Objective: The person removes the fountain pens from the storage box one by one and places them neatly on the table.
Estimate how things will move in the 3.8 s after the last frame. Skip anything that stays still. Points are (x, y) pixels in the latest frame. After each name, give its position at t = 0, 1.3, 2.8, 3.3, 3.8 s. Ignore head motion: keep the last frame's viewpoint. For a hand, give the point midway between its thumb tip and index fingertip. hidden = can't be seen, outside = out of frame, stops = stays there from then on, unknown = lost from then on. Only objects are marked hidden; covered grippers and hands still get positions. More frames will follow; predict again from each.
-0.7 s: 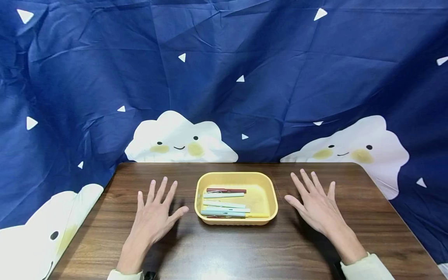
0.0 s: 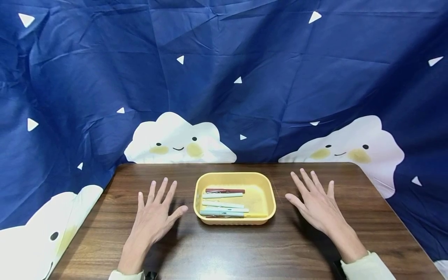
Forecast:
right hand: (294, 183) (285, 178) (261, 179) (253, 179) (248, 178)

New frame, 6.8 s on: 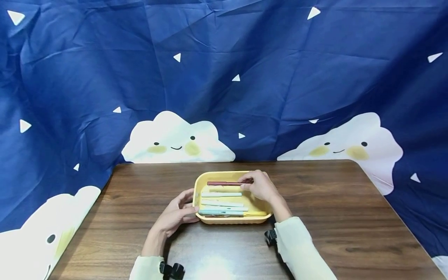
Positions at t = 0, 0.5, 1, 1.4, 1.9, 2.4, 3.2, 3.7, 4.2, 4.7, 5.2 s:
dark red fountain pen: (228, 184) (232, 181) (238, 179) (243, 179) (250, 180) (255, 179) (269, 177) (277, 176) (282, 176) (287, 177) (292, 182)
right hand: (245, 184) (250, 182) (256, 180) (260, 179) (268, 180) (272, 179) (285, 178) (293, 177) (297, 178) (301, 179) (307, 181)

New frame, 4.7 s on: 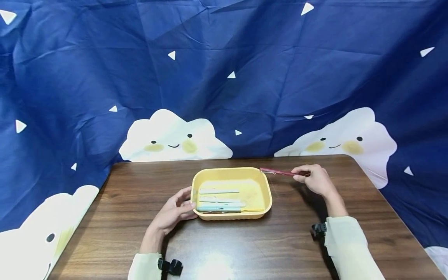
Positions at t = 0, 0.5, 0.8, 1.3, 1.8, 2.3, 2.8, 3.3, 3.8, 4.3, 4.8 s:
dark red fountain pen: (281, 173) (287, 178) stops
right hand: (298, 175) (303, 177) (304, 180) (304, 180) (305, 179) (306, 176) (304, 168) (299, 166) (291, 166) (283, 164) (271, 166)

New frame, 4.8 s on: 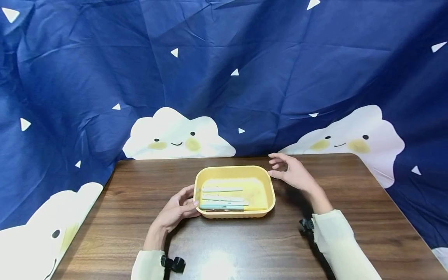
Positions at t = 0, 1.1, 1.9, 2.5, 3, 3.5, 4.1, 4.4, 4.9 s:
pale white fountain pen: (222, 189) (222, 189) (222, 189) (222, 190) (222, 189) (224, 190) (227, 184) (229, 180) (235, 178)
right hand: (274, 165) (248, 175) (237, 184) (236, 190) (238, 192) (240, 191) (244, 187) (247, 183) (253, 180)

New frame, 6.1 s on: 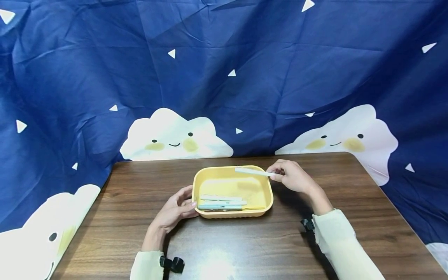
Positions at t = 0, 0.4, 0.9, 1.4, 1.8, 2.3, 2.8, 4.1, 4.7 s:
pale white fountain pen: (256, 172) (264, 174) (265, 174) (273, 173) (278, 176) (280, 176) (288, 179) (289, 181) (285, 181)
right hand: (274, 175) (282, 176) (286, 177) (292, 177) (296, 179) (300, 180) (307, 181) stops

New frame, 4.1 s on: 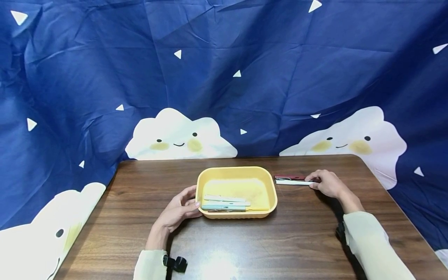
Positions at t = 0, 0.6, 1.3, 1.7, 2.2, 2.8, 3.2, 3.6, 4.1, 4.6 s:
right hand: (313, 183) (314, 181) (310, 171) (302, 171) (294, 169) (284, 173) (276, 175) (271, 176) (264, 178) (256, 182)

